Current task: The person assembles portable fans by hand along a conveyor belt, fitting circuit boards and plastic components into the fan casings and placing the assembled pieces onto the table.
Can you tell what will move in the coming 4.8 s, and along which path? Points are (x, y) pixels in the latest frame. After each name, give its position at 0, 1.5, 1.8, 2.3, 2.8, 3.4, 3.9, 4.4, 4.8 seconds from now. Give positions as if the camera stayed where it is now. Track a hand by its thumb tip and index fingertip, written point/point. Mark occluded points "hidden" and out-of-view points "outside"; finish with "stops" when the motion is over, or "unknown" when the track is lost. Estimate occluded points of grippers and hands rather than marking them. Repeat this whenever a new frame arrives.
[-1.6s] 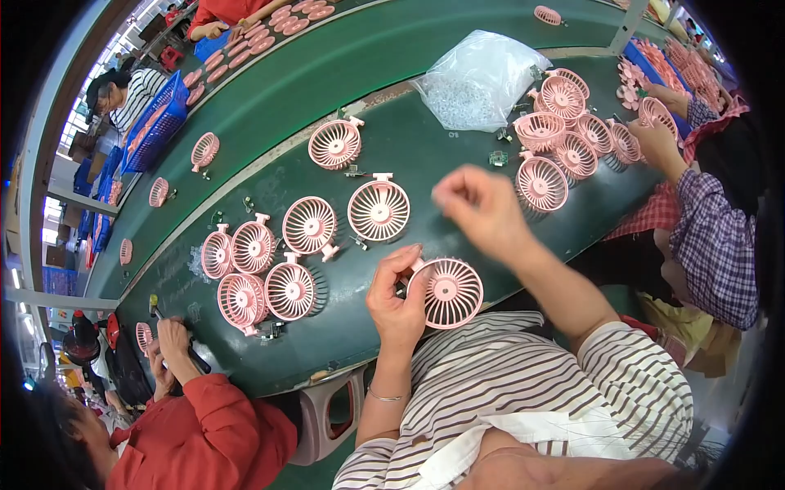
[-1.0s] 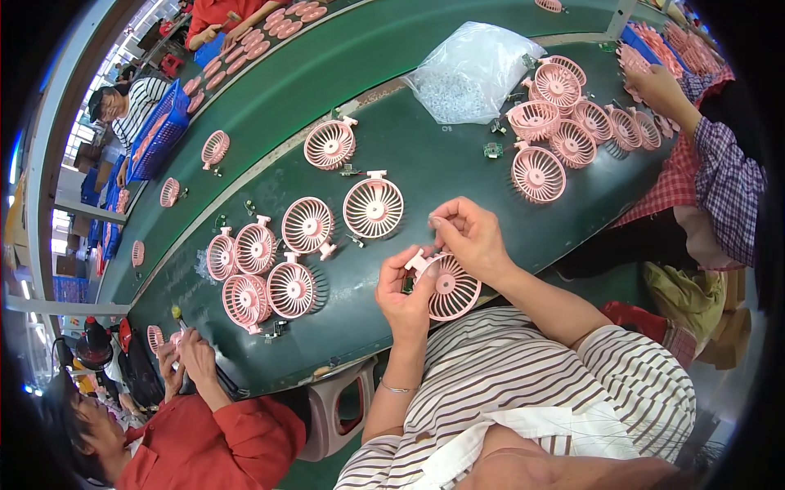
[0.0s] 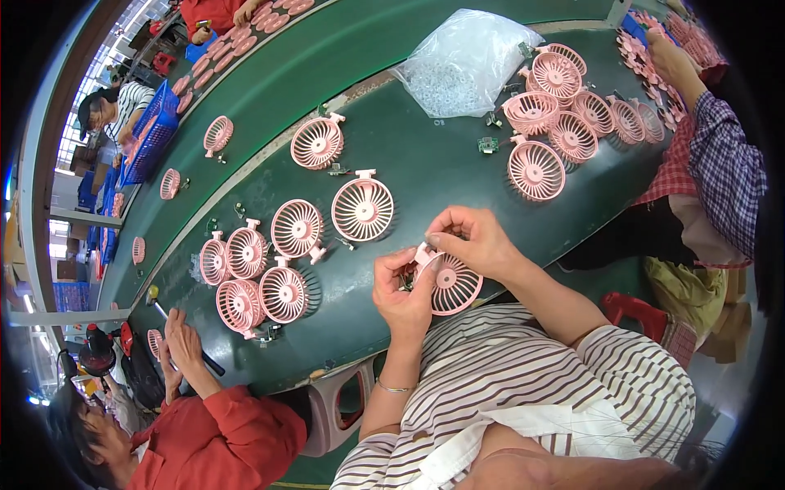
pink fan casing with circuit board: (448, 281) (435, 286) (436, 287) (472, 249) (515, 181) (511, 187) stops
pink fan casing with circuit board: (362, 208) (362, 208) (362, 208) (362, 208) (399, 203) (407, 234) (425, 279) (428, 283) (427, 285)
left hand: (434, 262)/(411, 252) (427, 265)/(410, 242) (423, 265)/(408, 248) (381, 246)/(363, 216) (374, 183)/(368, 168) (381, 222)/(367, 202) (412, 259)/(390, 233) (413, 264)/(395, 244) (411, 266)/(390, 251)
right hand: (432, 239)/(431, 235) (427, 267)/(416, 253) (432, 267)/(423, 253) (463, 213)/(460, 207) (503, 135)/(504, 128) (446, 128)/(451, 125) (412, 235)/(412, 229) (414, 239)/(412, 233) (413, 242)/(413, 238)

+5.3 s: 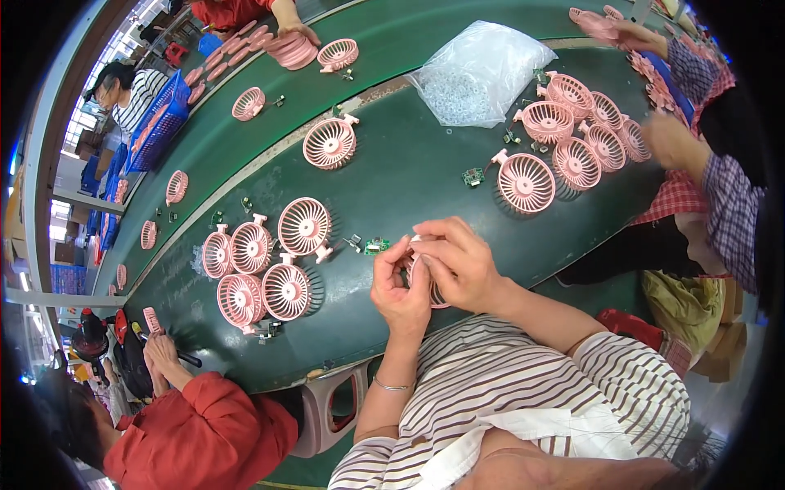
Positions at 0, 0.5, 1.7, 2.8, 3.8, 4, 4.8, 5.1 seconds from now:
pink fan casing with circuit board: (439, 277) (440, 274) (517, 205) stops
pink fan casing with circuit board: (329, 143) (329, 143) (378, 217) (404, 291) (458, 220) stops
pink fan casing with circuit board: (304, 225) (304, 225) (304, 225) (304, 225) (363, 208) (378, 213) (425, 287) (426, 296)
left hand: (425, 257)/(405, 238) (417, 254)/(399, 231) (352, 196)/(342, 174) (379, 266)/(371, 241) (352, 221)/(331, 213) (344, 220)/(326, 207) (396, 269)/(385, 254) (398, 273)/(391, 269)
right hand: (434, 248)/(425, 236) (442, 244)/(420, 227) (444, 143)/(441, 138) (435, 139)/(437, 134) (418, 280)/(410, 272) (432, 263)/(424, 257) (425, 229)/(416, 217) (416, 240)/(406, 233)

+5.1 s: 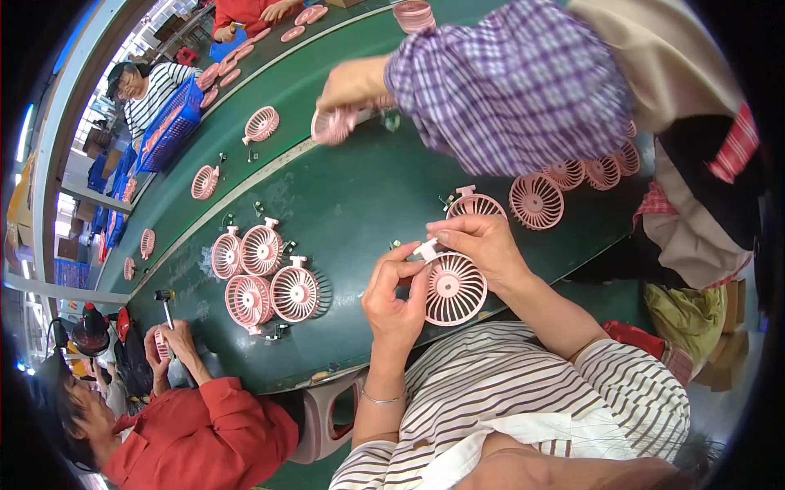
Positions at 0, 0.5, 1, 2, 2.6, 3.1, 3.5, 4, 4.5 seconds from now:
pink fan casing with circuit board: (476, 216) (476, 216) (476, 216) (476, 216) (476, 216) (476, 216) (476, 216) (476, 216) (498, 154)
pink fan casing with circuit board: (450, 288) (439, 286) (437, 283) (450, 288) (438, 288) (442, 284) (481, 253) (541, 204) (562, 208)
pink fan casing with circuit board: hidden (386, 152) (386, 152) (386, 152) (386, 152) (386, 152) (386, 152) (389, 149) (426, 179)
left hand: (423, 266)/(417, 262) (420, 265)/(414, 264) (414, 263)/(401, 246) (424, 268)/(424, 248) (416, 271)/(408, 245) (418, 265)/(413, 240) (408, 221)/(395, 188) (404, 174)/(381, 169) (395, 196)/(401, 172)
right hand: (441, 235)/(431, 228) (439, 258)/(426, 236) (442, 255)/(424, 234) (436, 247)/(430, 246) (432, 262)/(422, 244) (437, 255)/(425, 244) (486, 228)/(480, 218) (545, 183)/(548, 178) (488, 198)/(480, 172)

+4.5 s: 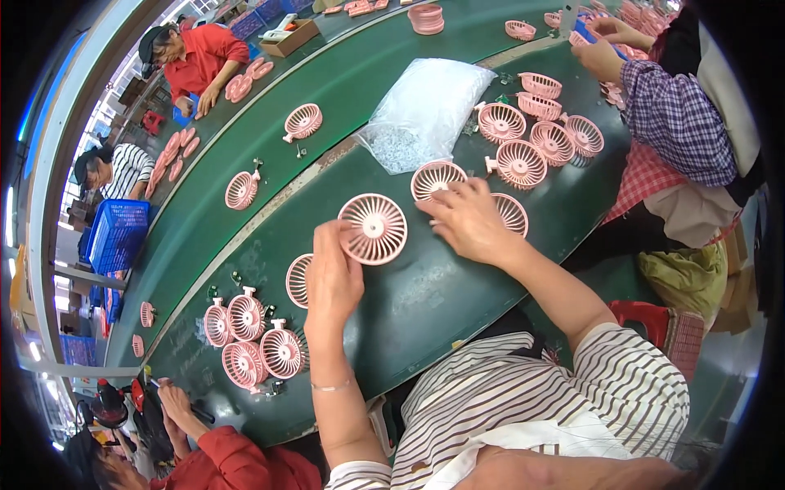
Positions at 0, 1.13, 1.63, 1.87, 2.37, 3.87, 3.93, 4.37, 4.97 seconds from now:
pink fan casing with circuit board: (372, 229) (396, 316) (402, 319) (410, 319) (412, 337) (409, 338) stops
handful of clear plastic washers: hidden (397, 145) (355, 185) (352, 203) (363, 210) stops
left hand: (347, 250)/(346, 227) (376, 302)/(364, 290) (382, 302)/(374, 287) (389, 307)/(378, 284) (393, 323)/(386, 302) (393, 322)/(375, 314) (393, 322)/(375, 314) (387, 320)/(367, 306) (388, 319)/(373, 301)
right hand: (441, 228)/(427, 205) (393, 150)/(400, 134) (368, 184)/(361, 175) (360, 197)/(361, 180) (414, 226)/(411, 220) (392, 300)/(390, 297) (393, 300)/(391, 298) (398, 312)/(382, 297) (401, 311)/(385, 297)

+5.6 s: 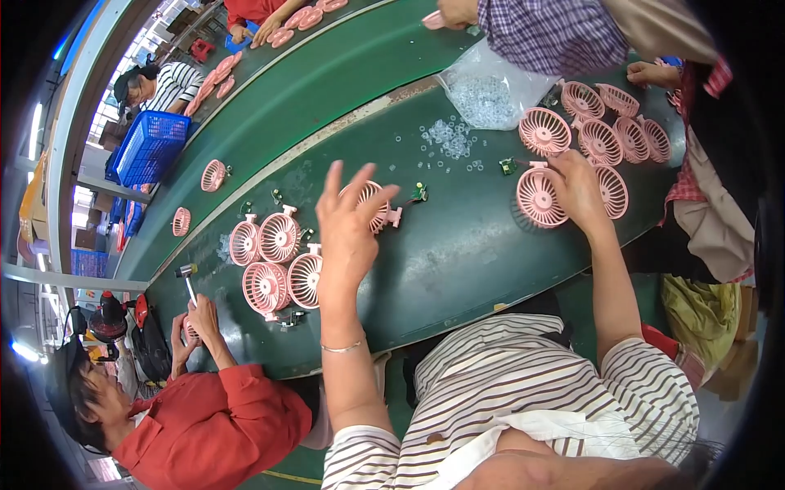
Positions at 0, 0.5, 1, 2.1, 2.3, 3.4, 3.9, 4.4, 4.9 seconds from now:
pink fan casing with circuit board: (365, 207) (407, 240) (427, 264) (463, 279) (464, 278) (457, 281) (588, 143) stops
pink fan casing with circuit board: hidden (381, 170) (381, 170) (381, 170) (381, 170) (381, 170) (384, 168) (389, 216) (433, 259)
left hand: (362, 217)/(385, 195) (390, 238)/(379, 217) (405, 260)/(379, 238) (443, 266)/(433, 265) (444, 266)/(434, 266) (438, 262)/(424, 244) (374, 158)/(367, 141) (363, 202)/(354, 181) (406, 250)/(396, 230)
right hand: (551, 171)/(552, 161) (489, 174)/(489, 168) (457, 171)/(449, 166) (443, 243)/(442, 239) (445, 243)/(442, 239) (458, 254)/(443, 243) (594, 122)/(594, 108) (466, 261)/(474, 252) (474, 248)/(473, 241)

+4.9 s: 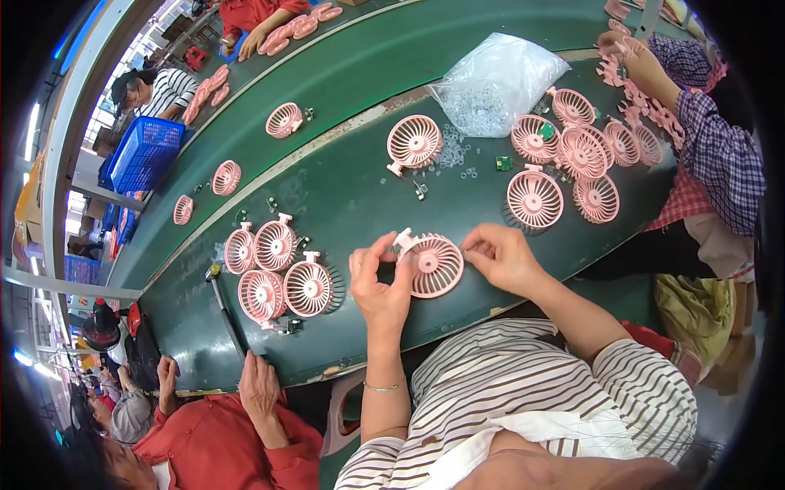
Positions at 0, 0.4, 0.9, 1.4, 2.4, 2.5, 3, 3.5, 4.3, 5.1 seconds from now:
pink fan casing with circuit board: (429, 266) (436, 269) (403, 277) stops
handful of clear plastic washers: hidden hidden hidden (481, 89) (214, 267) (221, 252) (221, 258) (221, 258) (221, 258) hidden
left hand: (403, 257)/(392, 238) (409, 255)/(393, 243) (487, 129)/(482, 102) (498, 102)/(489, 89) (222, 255)/(212, 260) (226, 253)/(211, 257) (381, 111)/(377, 123) (507, 95)/(493, 89) (257, 177)/(260, 189) (205, 232)/(201, 257)
right hand: (469, 254)/(468, 248) (449, 233)/(449, 226) (473, 223)/(473, 216) (475, 227)/(475, 219) (470, 221)/(472, 215) (472, 222)/(473, 216) (464, 233)/(465, 225) (468, 252)/(466, 246) (461, 246)/(461, 238) (461, 250)/(459, 242)

